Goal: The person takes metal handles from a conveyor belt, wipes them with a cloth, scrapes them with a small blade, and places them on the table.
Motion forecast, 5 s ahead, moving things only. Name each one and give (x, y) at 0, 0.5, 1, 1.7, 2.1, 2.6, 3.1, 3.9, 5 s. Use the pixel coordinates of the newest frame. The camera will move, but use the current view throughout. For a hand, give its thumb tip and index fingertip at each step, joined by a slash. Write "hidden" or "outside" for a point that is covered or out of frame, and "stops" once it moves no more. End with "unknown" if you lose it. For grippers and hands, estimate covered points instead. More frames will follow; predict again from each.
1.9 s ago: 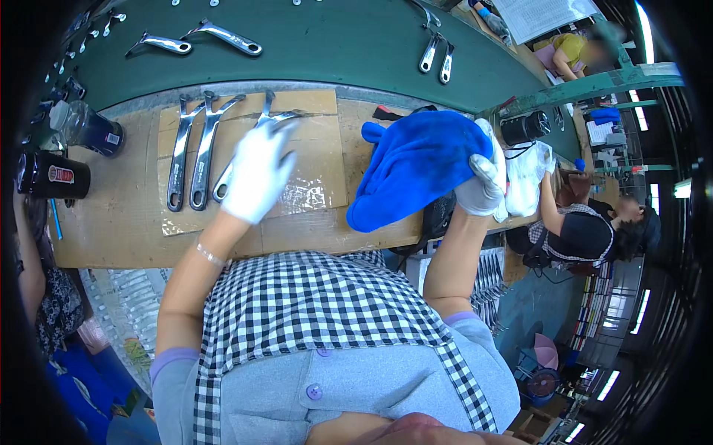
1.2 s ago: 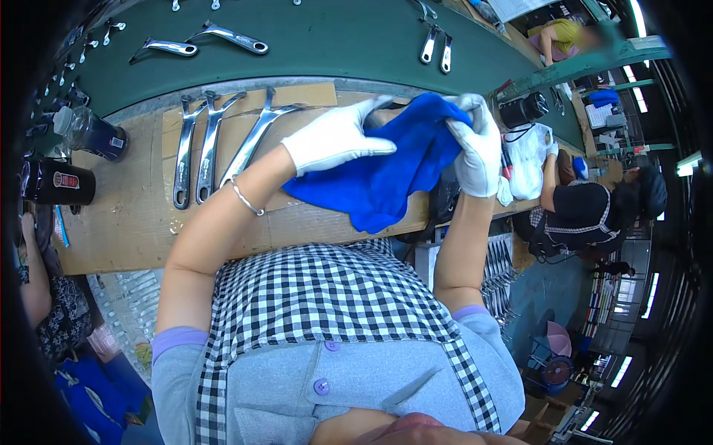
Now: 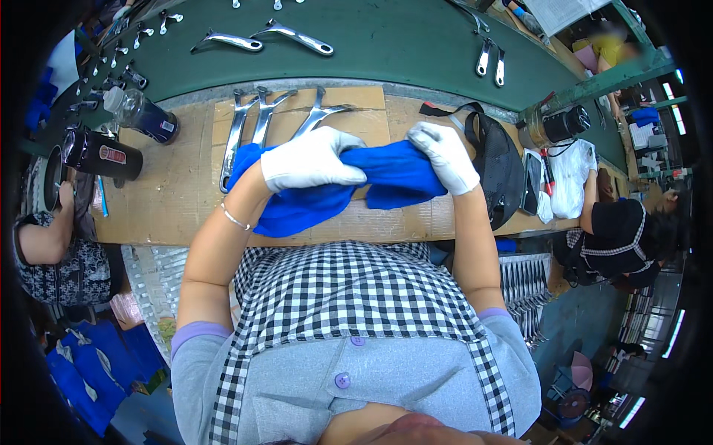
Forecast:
blue cloth: (362, 178) (425, 187) (396, 197) (392, 202) (384, 180) (386, 166) (405, 182) (388, 173) (389, 175)
forked metal handle: (311, 120) (311, 120) (311, 120) (311, 120) (331, 146) (328, 141) (318, 158) (328, 141) (326, 153)
forked metal handle: (299, 38) (299, 38) (314, 48) (196, 171) stops
left hand: (365, 182)/(367, 161) (367, 77)/(371, 61) (328, 48)/(317, 39) (279, 183)/(269, 148) (333, 180)/(323, 148) (313, 207)/(290, 167) (319, 211)/(306, 169) (324, 195)/(312, 173) (323, 197)/(310, 169)
right hand: (408, 135)/(403, 140) (493, 136)/(497, 95) (375, 169)/(386, 140) (375, 163)/(386, 138) (357, 108)/(375, 101) (311, 163)/(322, 153) (351, 193)/(356, 168) (320, 171)/(325, 162) (336, 198)/(335, 184)

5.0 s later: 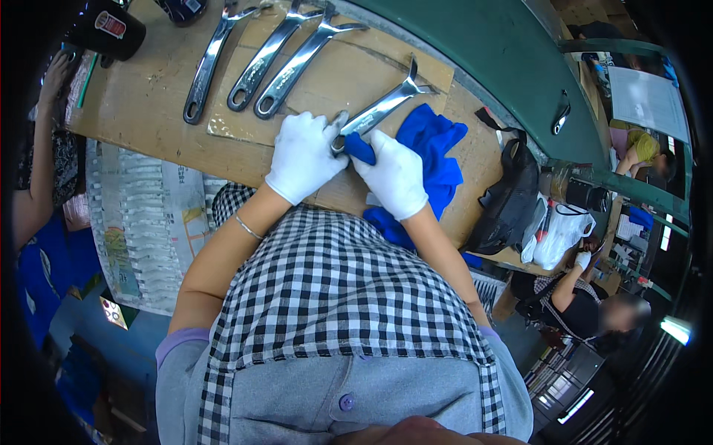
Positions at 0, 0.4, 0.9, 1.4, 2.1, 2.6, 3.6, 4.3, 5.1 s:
blue cloth: (429, 161) (438, 167) (434, 165) (435, 170) (435, 167) (439, 177) (440, 165) (434, 161) (442, 176)
forked metal handle: (381, 109) (384, 108) (387, 105) (393, 97) (393, 99) (377, 113) (365, 114) stops
left hand: (347, 150)/(346, 115) (345, 150)/(347, 114) (347, 149)/(347, 114) (348, 144)/(345, 115) (353, 145)/(348, 122) (351, 146)/(350, 113) (359, 131)/(366, 131) (357, 131)/(357, 135) (351, 137)/(340, 135)
right hand: (361, 158)/(368, 143) (365, 146)/(365, 120) (363, 138)/(365, 124) (365, 122)/(379, 111) (363, 124)/(381, 109) (395, 127)/(410, 115) (375, 106)/(375, 86) (369, 92)/(375, 82) (397, 118)/(397, 115)

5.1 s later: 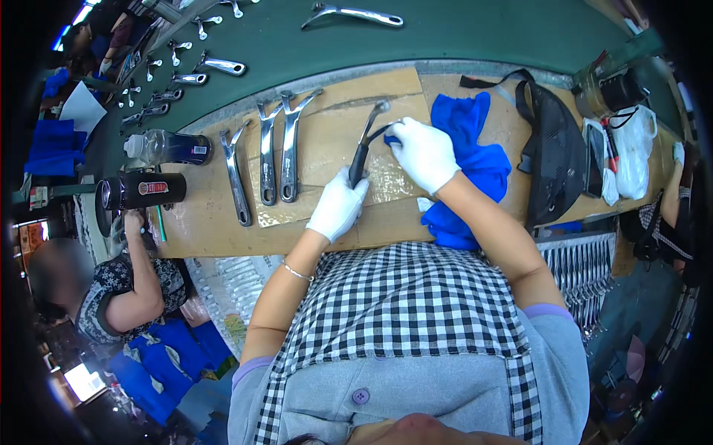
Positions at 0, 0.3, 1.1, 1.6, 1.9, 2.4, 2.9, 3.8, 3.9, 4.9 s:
blue cloth: (468, 167) (463, 175) (451, 175) (506, 155) (499, 164) (443, 167) (442, 164) (447, 178) (460, 175) (440, 170)
forked metal handle: (360, 158) (353, 160) (361, 154) (431, 31) stops
forked metal handle: (359, 14) (359, 14) (359, 14) (369, 13) (377, 47) (371, 147) (378, 149) (376, 157) (376, 157) (382, 155)
left hand: (370, 180)/(365, 182) (352, 173)/(338, 169) (358, 172)/(346, 164) (410, 19)/(392, 9) (404, 73)/(392, 62) (392, 190)/(364, 146) (387, 181)/(370, 148) (358, 212)/(345, 176) (359, 214)/(344, 177) (380, 201)/(362, 173)
right hand: (397, 142)/(395, 139) (406, 121)/(408, 107) (443, 109)/(438, 84) (598, 158)/(593, 117) (570, 101)/(573, 89) (412, 92)/(431, 87) (372, 88)/(391, 84) (383, 210)/(401, 202) (398, 199)/(416, 192) (390, 195)/(372, 182)

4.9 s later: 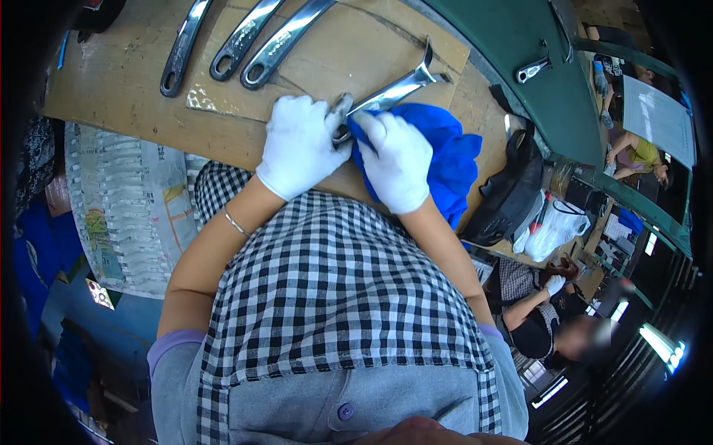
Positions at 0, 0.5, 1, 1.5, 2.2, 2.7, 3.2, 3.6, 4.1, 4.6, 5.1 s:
blue cloth: (440, 154) (460, 168) (469, 171) (451, 143) (453, 149) (449, 153) (452, 174) (467, 167) (454, 165) (452, 165) (451, 134)
forked metal handle: (387, 98) (386, 95) (386, 100) (378, 95) (386, 87) (385, 94) (385, 94) (387, 97) (469, 16) (522, 24) (522, 24)
forked metal handle: hidden hidden hidden outside outside outside outside outside outside (507, 20) (428, 93)
left hand: (347, 140)/(348, 100) (345, 140)/(348, 95) (369, 123)/(377, 104) (356, 112)/(357, 114) (353, 106)/(347, 110) (354, 107)/(347, 108) (332, 99)/(324, 81) (331, 102)/(326, 86) (429, 23)/outside (417, 50)/(417, 30) (339, 134)/(360, 83)
right hand: (364, 141)/(359, 118) (401, 138)/(409, 122) (427, 115)/(440, 97) (386, 89)/(386, 68) (391, 90)/(386, 81) (388, 87)/(385, 79) (410, 101)/(423, 86) (416, 104)/(422, 83) (433, 110)/(443, 101) (434, 104)/(448, 94) (408, 35)/(424, 38)

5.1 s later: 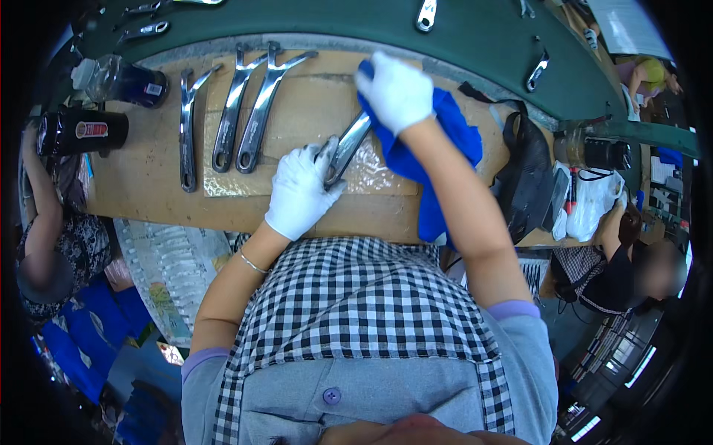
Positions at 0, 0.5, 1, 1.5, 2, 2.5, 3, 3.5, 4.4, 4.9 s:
blue cloth: (440, 150) (418, 165) (446, 181) (432, 169) (442, 168) (458, 186) (461, 169) (445, 165) (443, 178) (456, 180)
forked metal handle: (350, 142) (357, 131) (336, 155) (337, 141) (338, 142) (350, 141) (337, 157) (339, 155) (344, 151) (453, 10)
left hand: (339, 184)/(338, 137) (325, 176)/(305, 132) (336, 189)/(329, 142) (344, 172)/(337, 141) (344, 176)/(337, 143) (350, 178)/(335, 142) (345, 167)/(354, 161) (338, 165)/(346, 162) (318, 162)/(307, 148) outside
right hand: (363, 76)/(381, 71) (312, 160)/(328, 153) (383, 187)/(382, 163) (369, 172)/(362, 155) (380, 170)/(370, 150) (406, 167)/(415, 146) (399, 122)/(407, 97) (372, 145)/(368, 128) (367, 148)/(373, 129) (394, 145)/(404, 123)

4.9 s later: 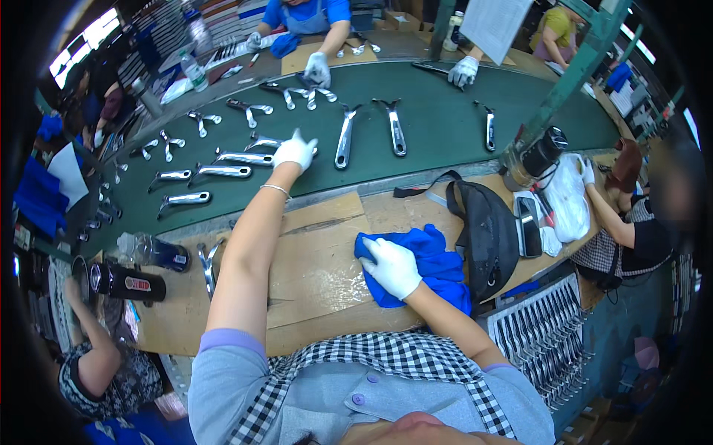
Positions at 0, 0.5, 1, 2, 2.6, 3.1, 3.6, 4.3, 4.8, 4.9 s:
blue cloth: (426, 265) (430, 264) (407, 252) (391, 282) (429, 258) (396, 252) (407, 262) (410, 259) (417, 264) (414, 252)
forked metal handle: (278, 145) (341, 246) (336, 277) (337, 269) (327, 273) (316, 279) (318, 277) (322, 277) (313, 271) (290, 262)
left hand: (315, 144)/(295, 133) (342, 285)/(344, 263) (336, 318)/(320, 286) (328, 312)/(313, 282) (335, 282)/(337, 268) (326, 284)/(333, 284) (330, 290)/(333, 286) (318, 294)/(306, 287) (312, 289)/(299, 285) (303, 281)/(290, 282)
right hand: (365, 260)/(366, 241) (373, 241)/(382, 226) (339, 212)/(354, 207) (327, 306)/(328, 293) (376, 252)/(375, 235) (327, 246)/(320, 235) (335, 258)/(336, 248) (351, 261)/(351, 250) (357, 236)/(357, 219) (346, 256)/(345, 244)

